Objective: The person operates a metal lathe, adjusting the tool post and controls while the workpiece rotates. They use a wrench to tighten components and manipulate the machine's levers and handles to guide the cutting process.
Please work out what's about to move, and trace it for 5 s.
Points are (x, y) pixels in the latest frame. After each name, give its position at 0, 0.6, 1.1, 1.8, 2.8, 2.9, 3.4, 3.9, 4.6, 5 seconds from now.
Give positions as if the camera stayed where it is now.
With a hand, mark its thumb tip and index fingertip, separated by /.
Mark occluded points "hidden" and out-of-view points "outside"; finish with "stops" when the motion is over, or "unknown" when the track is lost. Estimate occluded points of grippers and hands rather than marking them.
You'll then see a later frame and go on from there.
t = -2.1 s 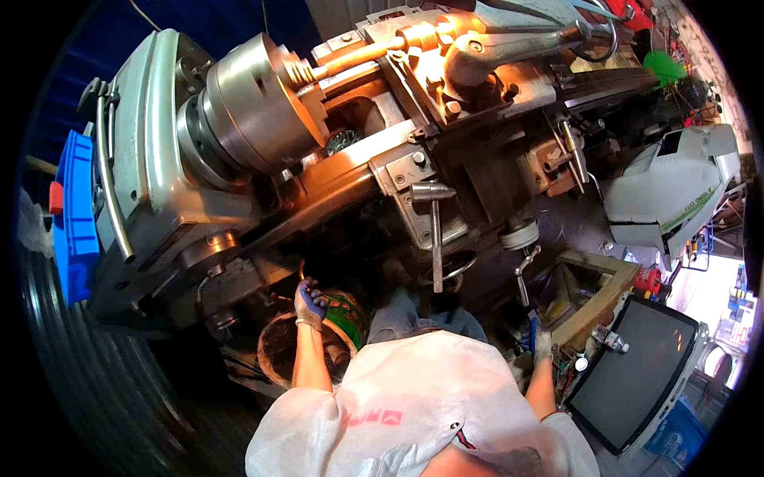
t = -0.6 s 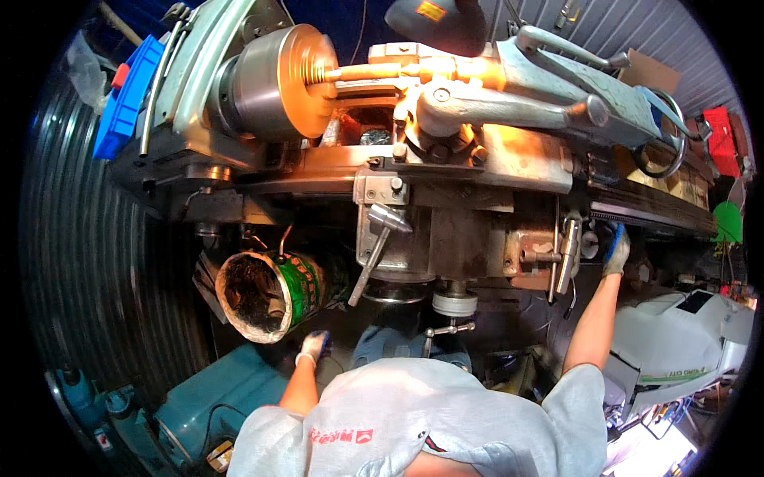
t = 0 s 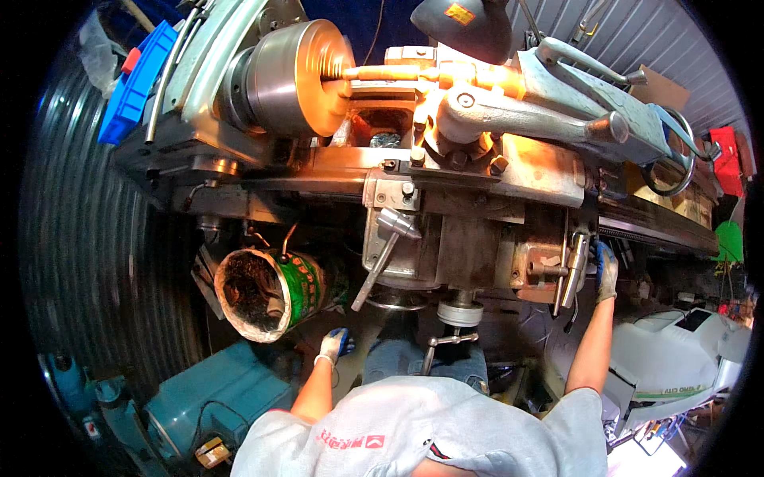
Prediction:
left hand: (345, 329)/(348, 330) (393, 389)/(393, 389) (394, 387)/(396, 387) (392, 377)/(399, 379) (393, 374)/(398, 375) (391, 374)/(399, 376) (396, 374)/(399, 377) stops

